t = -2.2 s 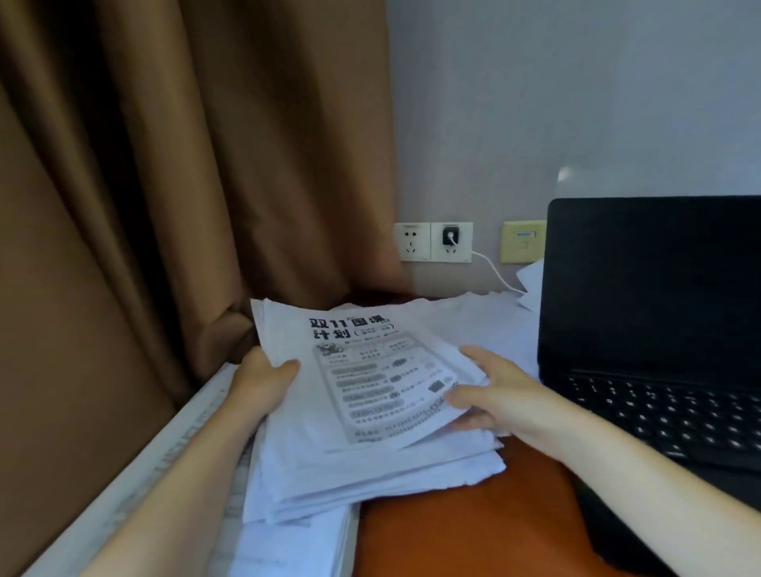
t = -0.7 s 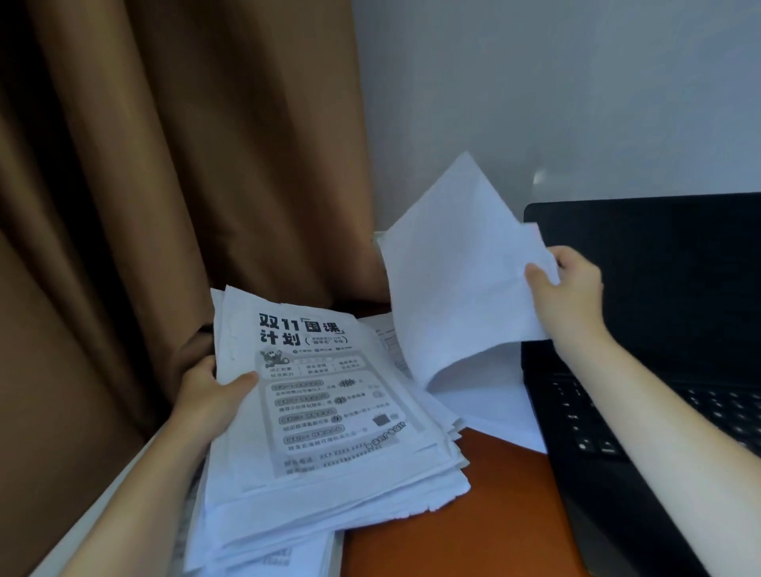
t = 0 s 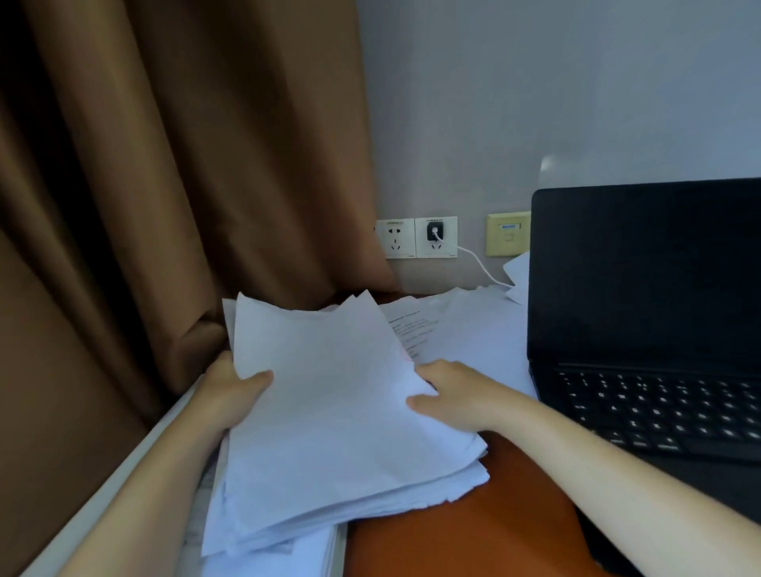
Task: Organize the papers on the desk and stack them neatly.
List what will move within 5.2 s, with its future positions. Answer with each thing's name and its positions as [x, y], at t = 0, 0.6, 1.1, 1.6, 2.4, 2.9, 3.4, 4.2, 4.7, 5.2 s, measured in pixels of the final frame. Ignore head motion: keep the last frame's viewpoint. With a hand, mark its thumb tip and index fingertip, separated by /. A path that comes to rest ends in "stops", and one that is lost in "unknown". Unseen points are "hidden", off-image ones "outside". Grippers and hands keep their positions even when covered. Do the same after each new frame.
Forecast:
thick stack of white papers: [342, 428] [330, 421] [326, 421] [323, 437] [319, 424] [321, 423] [321, 426] [328, 442] [333, 426] [324, 415]
blank white sheet: [339, 404] [327, 410] [322, 410] hidden hidden hidden hidden hidden hidden hidden
blank white sheet: [482, 333] [478, 340] [483, 306] [320, 389] [318, 399] [318, 402] [319, 403] hidden hidden hidden
sheet with dense text and QR code: hidden hidden [464, 377] [464, 377] [464, 377] [462, 376] [466, 360] [273, 417] [325, 399] [316, 388]
text sheet with round stamp at bottom: [414, 325] [414, 325] [414, 325] [414, 325] [414, 325] [414, 325] [414, 325] [414, 325] [414, 325] [435, 338]
left hand: [267, 371]/[258, 356] [256, 367]/[252, 345] [256, 366]/[251, 347] [258, 341]/[258, 362] [246, 363]/[241, 350] [245, 365]/[242, 351] [246, 366]/[242, 353] [241, 346]/[249, 365] [265, 366]/[260, 346] [251, 357]/[246, 341]
right hand: [406, 394]/[410, 390] [466, 411]/[465, 383] [496, 347]/[490, 346] [323, 456]/[335, 453] [471, 401]/[463, 385] [484, 423]/[456, 359] [505, 383]/[475, 351] [379, 450]/[367, 458] [436, 370]/[450, 338] [455, 330]/[450, 327]

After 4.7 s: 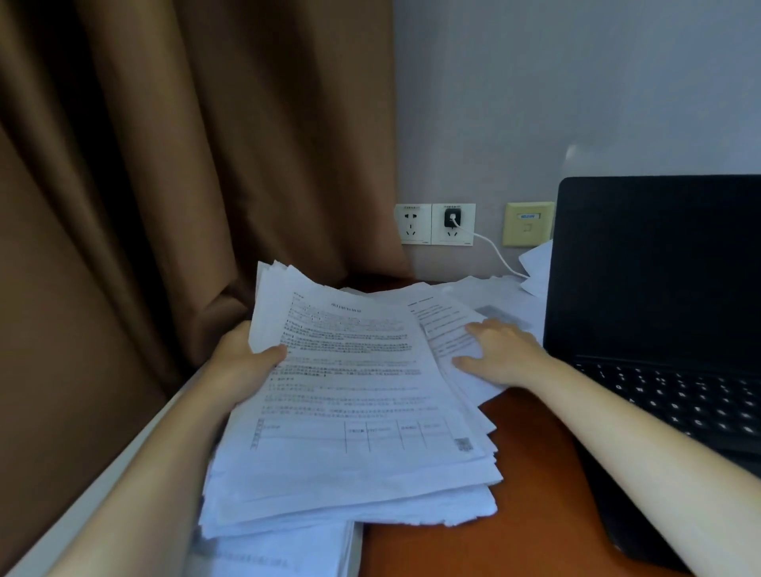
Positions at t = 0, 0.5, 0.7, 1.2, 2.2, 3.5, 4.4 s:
thick stack of white papers: [347, 404] [339, 394] [336, 395] [335, 420] [343, 391] [350, 419] [359, 396]
sheet with dense text and QR code: [351, 375] [340, 364] [339, 370] [270, 400] hidden hidden hidden
text sheet with round stamp at bottom: [452, 333] [454, 323] [482, 272] [390, 367] [337, 378] [296, 382] hidden
sheet with sparse text and round stamp at top: hidden hidden hidden hidden [420, 322] [396, 320] [354, 372]
left hand: [282, 342]/[278, 323] [269, 333]/[263, 317] [266, 335]/[262, 321] [261, 327]/[262, 341] [266, 331]/[264, 312] [257, 311]/[259, 338] [278, 342]/[270, 328]
right hand: [451, 355]/[465, 325] [472, 316]/[466, 314] [521, 265]/[512, 257] [437, 345]/[426, 335] [445, 330]/[442, 323] [452, 351]/[443, 343] [456, 367]/[453, 338]

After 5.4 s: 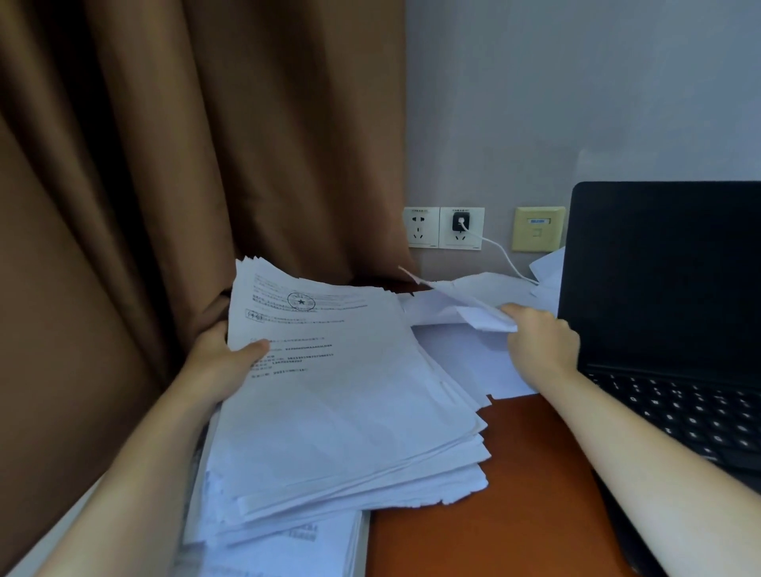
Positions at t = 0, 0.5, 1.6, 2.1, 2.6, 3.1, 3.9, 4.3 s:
thick stack of white papers: [339, 399] [352, 431] [334, 405] [340, 404] [346, 408] [360, 428] [365, 412] [361, 409]
sheet with gray certificate copy: [473, 303] [369, 361] [336, 374] [329, 380] [342, 377] [329, 398] hidden hidden
sheet with dark ID card copy: hidden hidden [412, 333] [404, 323] [456, 295] [432, 326] [360, 394] [358, 392]
blank white sheet: [482, 357] [482, 357] [482, 357] [482, 357] [482, 357] [482, 343] [484, 321] [487, 298]
left hand: [266, 341]/[264, 324] [285, 336]/[277, 337] [261, 343]/[257, 321] [261, 350]/[260, 333] [272, 346]/[274, 329] [287, 350]/[286, 345] [286, 345]/[270, 324] [282, 346]/[267, 329]
right hand: [530, 326]/[507, 311] [443, 385]/[407, 375] [446, 367]/[457, 336] [419, 354]/[435, 344] [495, 284]/[494, 285] [492, 314]/[489, 302] [468, 364]/[480, 358] [516, 351]/[504, 342]

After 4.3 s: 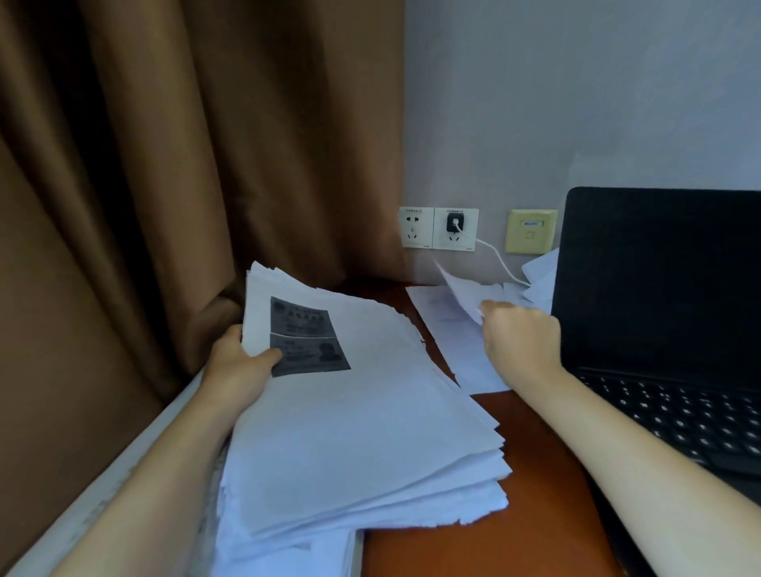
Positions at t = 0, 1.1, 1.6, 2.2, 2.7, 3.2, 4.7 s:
thick stack of white papers: [354, 410] [365, 405] [351, 407] [376, 415] [389, 416] [392, 417] [397, 423]
blank white sheet: [482, 300] [359, 389] [346, 387] hidden hidden hidden hidden
white sheet with faint print: [452, 333] [452, 333] [468, 318] [317, 355] [370, 361] [374, 362] hidden
sheet with table and red stamp: hidden hidden hidden [483, 314] [483, 314] [482, 304] [387, 349]
left hand: [275, 347]/[260, 329] [275, 347]/[268, 334] [262, 348]/[258, 337] [287, 295]/[295, 325] [313, 351]/[300, 333] [303, 349]/[298, 328] [315, 344]/[317, 343]
right hand: [509, 354]/[498, 345] [413, 358]/[413, 356] [502, 349]/[493, 353] [330, 409]/[335, 410] [455, 358]/[464, 314] [508, 329]/[505, 323] [346, 332]/[337, 349]

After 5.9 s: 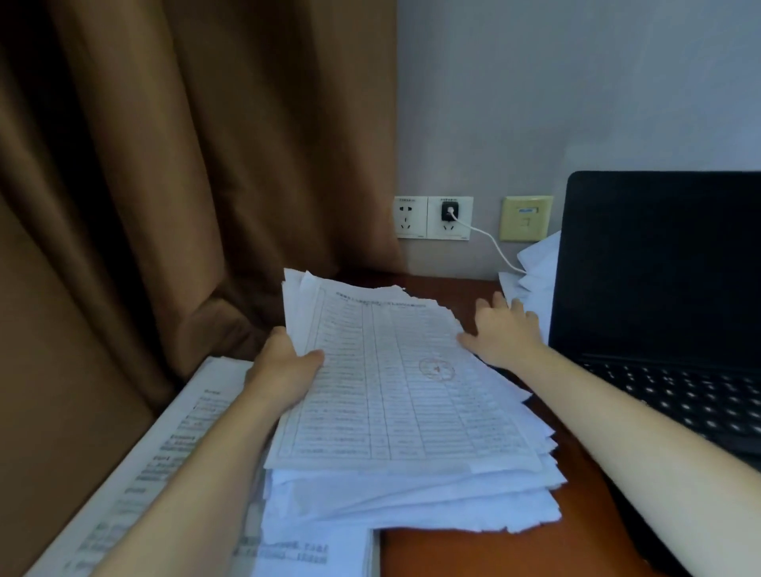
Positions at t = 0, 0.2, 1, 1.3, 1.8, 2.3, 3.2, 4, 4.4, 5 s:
thick stack of white papers: [404, 410] [406, 410] [403, 417] [402, 417] [398, 408] [391, 419] [403, 372] [487, 255] [498, 267] [501, 252]
sheet with table and red stamp: [392, 378] [392, 379] [391, 378] [392, 378] [389, 375] [343, 400] hidden hidden hidden hidden
blank white sheet: [523, 300] [523, 300] [519, 305] [500, 289] [469, 296] [390, 350] [413, 360] [638, 255] [668, 271] [673, 238]
left hand: [320, 349]/[306, 337] [319, 351]/[306, 335] [320, 348]/[310, 330] [321, 349]/[310, 331] [311, 342]/[303, 323] [291, 318]/[295, 333] [335, 311]/[320, 271] [401, 144]/[345, 98] [411, 121]/[397, 98] [450, 187]/[409, 149]
right hand: [462, 331]/[485, 305] [491, 321]/[508, 313] [522, 313]/[520, 304] [503, 294]/[496, 282] [458, 337]/[467, 325] [372, 342]/[383, 341] [434, 325]/[459, 291] [589, 138]/[570, 125] [602, 133]/[609, 105] [559, 199]/[549, 192]

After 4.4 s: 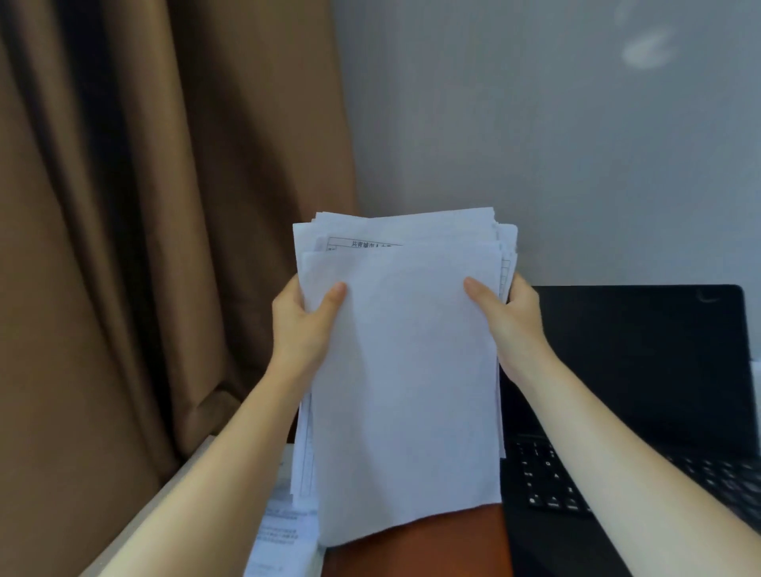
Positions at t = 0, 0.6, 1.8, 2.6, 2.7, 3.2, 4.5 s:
thick stack of white papers: [404, 369] [414, 356] [401, 322] [398, 325] [397, 325] [398, 328] [387, 379]
blank white sheet: [404, 387] [414, 368] [401, 329] [398, 329] [397, 330] [398, 329] [387, 379]
left hand: [341, 282]/[333, 268] [370, 317]/[346, 292] [362, 253]/[348, 254] [331, 232]/[331, 252] [332, 231]/[336, 253] [324, 244]/[329, 257] [345, 331]/[343, 327]
right hand: [464, 281]/[467, 264] [454, 317]/[452, 310] [433, 257]/[443, 250] [458, 230]/[451, 238] [460, 235]/[456, 241] [435, 265]/[454, 250] [426, 351]/[425, 345]

